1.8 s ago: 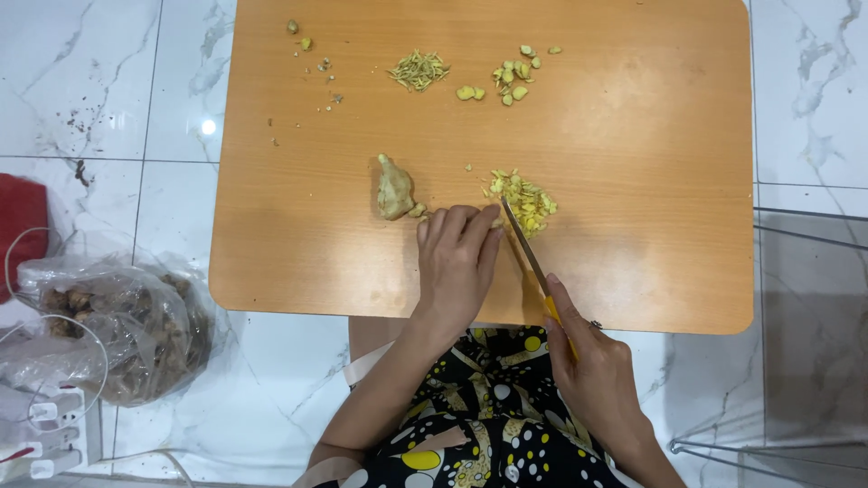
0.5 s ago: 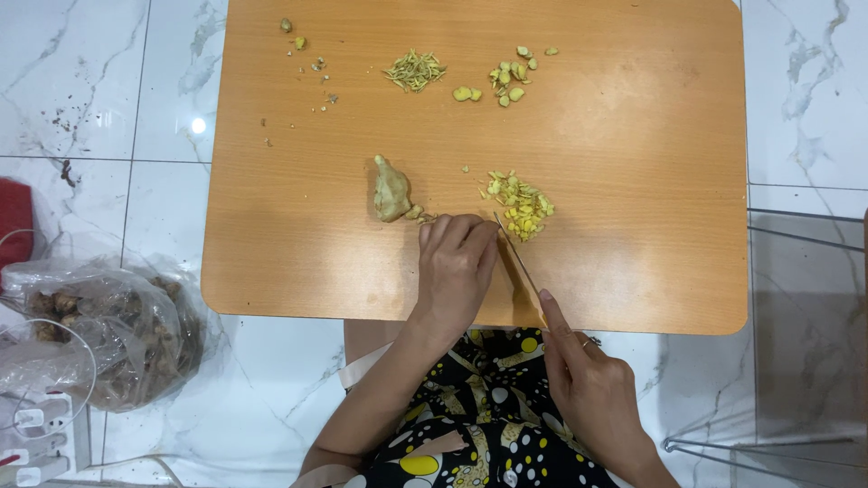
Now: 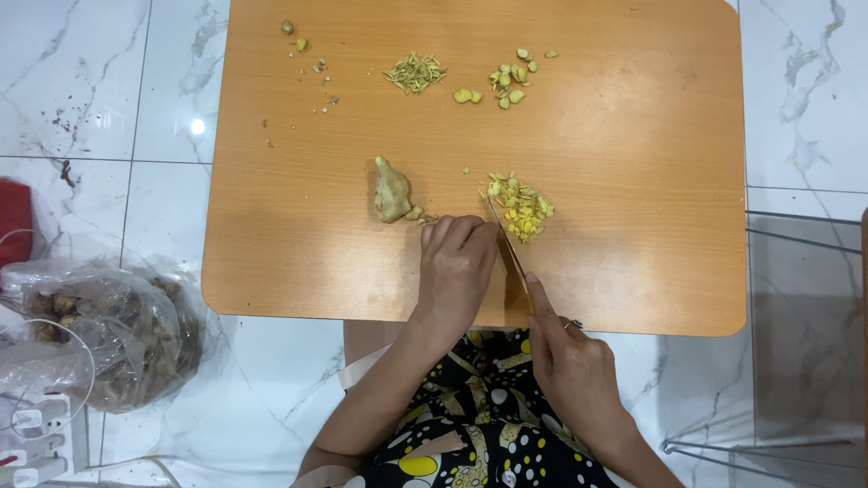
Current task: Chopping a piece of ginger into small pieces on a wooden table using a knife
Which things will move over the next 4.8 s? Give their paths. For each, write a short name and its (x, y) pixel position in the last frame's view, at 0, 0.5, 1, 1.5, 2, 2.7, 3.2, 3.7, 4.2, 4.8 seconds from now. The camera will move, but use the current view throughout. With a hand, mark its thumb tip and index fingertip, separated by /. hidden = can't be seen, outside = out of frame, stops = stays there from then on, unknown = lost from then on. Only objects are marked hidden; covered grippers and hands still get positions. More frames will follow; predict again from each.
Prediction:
knife with yellow handle: (519, 270) (526, 275) (534, 280) (528, 281) (525, 277) (526, 279) (533, 281) stops
right hand: (539, 325)/(539, 275) (543, 332)/(546, 279) (549, 338)/(551, 285) (548, 339)/(546, 286) (548, 332)/(544, 280) (543, 334)/(545, 284) (549, 339)/(551, 286) stops

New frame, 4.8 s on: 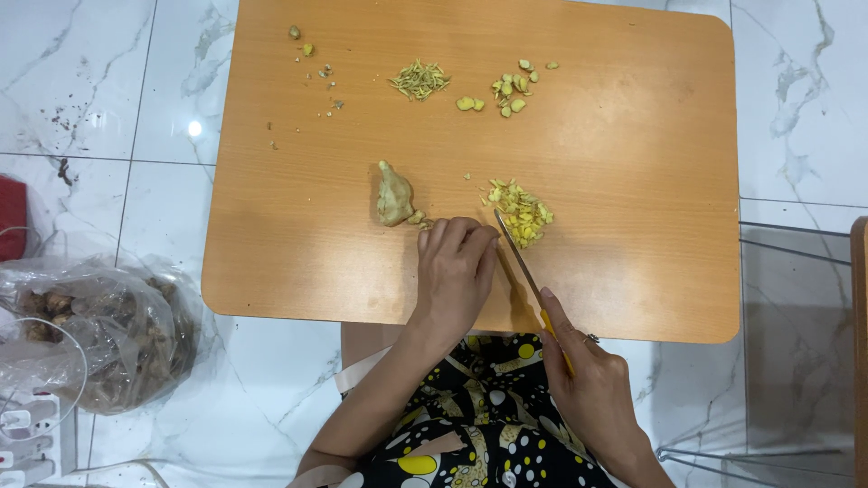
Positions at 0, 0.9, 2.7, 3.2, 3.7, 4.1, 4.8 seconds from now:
right hand: (549, 341)/(549, 291) (551, 343)/(552, 292) (560, 332)/(561, 282) (558, 330)/(559, 278) (555, 328)/(554, 276) (552, 325)/(556, 274) (539, 324)/(540, 275)

